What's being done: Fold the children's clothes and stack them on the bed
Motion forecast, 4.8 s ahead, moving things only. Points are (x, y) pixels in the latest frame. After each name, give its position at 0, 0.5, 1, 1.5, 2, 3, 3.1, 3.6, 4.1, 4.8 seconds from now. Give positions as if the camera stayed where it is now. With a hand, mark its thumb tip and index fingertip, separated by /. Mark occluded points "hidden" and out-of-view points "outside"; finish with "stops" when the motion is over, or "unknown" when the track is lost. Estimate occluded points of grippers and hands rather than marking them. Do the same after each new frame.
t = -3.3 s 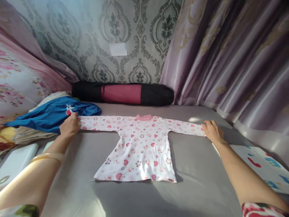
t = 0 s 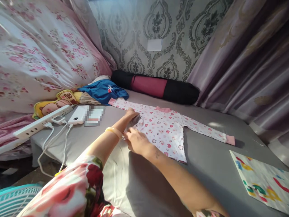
right hand: (128, 140)/(126, 138) (129, 135)/(129, 134) (130, 134)/(130, 136) (143, 135)/(138, 134) (183, 126)/(179, 123) (227, 136)/(228, 133) (225, 137)/(229, 137) unknown

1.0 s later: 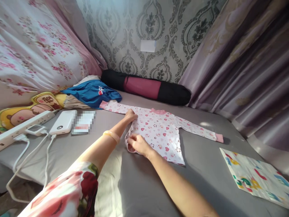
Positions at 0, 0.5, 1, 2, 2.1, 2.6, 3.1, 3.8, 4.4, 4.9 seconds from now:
right hand: (127, 140)/(127, 142) (141, 141)/(135, 140) (179, 127)/(175, 124) (217, 134)/(218, 132) (215, 136)/(218, 135) unknown

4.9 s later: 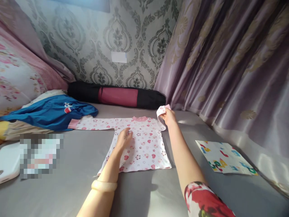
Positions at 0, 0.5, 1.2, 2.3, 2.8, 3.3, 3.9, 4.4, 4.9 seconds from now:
left hand: (131, 133)/(131, 129) (127, 128)/(126, 127) (125, 132)/(126, 128) (126, 130)/(125, 128) stops
right hand: (165, 108)/(164, 108) (142, 113)/(141, 112) (126, 123)/(124, 123) (128, 121)/(130, 118) (138, 124)/(145, 120) (148, 123)/(154, 120) (150, 122)/(155, 119) (140, 121)/(144, 117) (140, 121)/(144, 117)

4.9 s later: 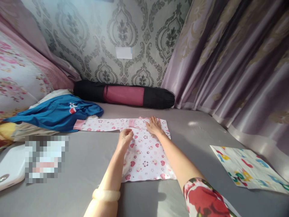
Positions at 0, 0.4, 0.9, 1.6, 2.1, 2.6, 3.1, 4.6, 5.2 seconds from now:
white and pink patterned child's long-sleeve shirt: (146, 148) (146, 148) (146, 148) (139, 143) (142, 139) (133, 145) (141, 146) (145, 146) (146, 146)
left hand: (132, 132)/(132, 131) (130, 134)/(131, 131) (131, 133)/(133, 131) (86, 138)/(85, 136) (83, 139)/(83, 138) (90, 135)/(89, 134) (106, 129)/(105, 129) (133, 135)/(135, 136) (124, 135)/(127, 135)
right hand: (147, 122)/(150, 118) (133, 124)/(134, 118) (132, 123)/(132, 119) (91, 124)/(87, 126) (82, 126)/(81, 120) (100, 115)/(94, 113) (137, 107)/(134, 105) (143, 122)/(136, 121) (125, 125)/(124, 120)

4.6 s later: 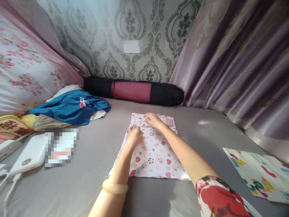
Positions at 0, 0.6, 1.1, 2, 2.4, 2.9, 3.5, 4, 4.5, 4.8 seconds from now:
left hand: (139, 132)/(141, 132) (131, 131)/(133, 131) (132, 129)/(134, 124) (134, 134)/(137, 126) (135, 133)/(137, 125) (136, 133)/(138, 126) (136, 133)/(138, 126) (136, 133)/(137, 126) (138, 133)/(139, 129) (140, 133)/(139, 129)
right hand: (149, 119)/(143, 117) (132, 121)/(131, 116) (132, 122)/(130, 117) (138, 122)/(138, 117) (149, 121)/(149, 115) (149, 121)/(150, 116) (156, 122)/(158, 116) (163, 122)/(164, 117) (162, 123)/(164, 118) (164, 130)/(165, 123)

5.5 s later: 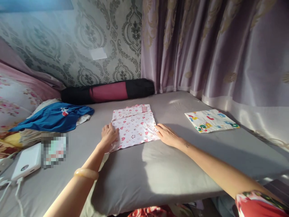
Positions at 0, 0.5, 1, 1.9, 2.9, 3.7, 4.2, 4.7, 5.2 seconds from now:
white and pink patterned child's long-sleeve shirt: (134, 125) (134, 126) (132, 124) (133, 116) stops
left hand: (117, 128)/(112, 125) (115, 144)/(114, 139) (110, 142)/(112, 131) (115, 115)/(116, 116) (114, 111)/(113, 113) (131, 113)/(131, 110) (124, 112)/(120, 111) (122, 111)/(118, 109) (122, 112)/(119, 111)
right hand: (158, 132)/(154, 129) (159, 139)/(155, 138) (157, 127)/(155, 127) (150, 108)/(150, 109) (149, 105)/(151, 106) (133, 112)/(131, 110) (138, 110)/(139, 106) (141, 108)/(143, 105) (142, 109)/(144, 105)

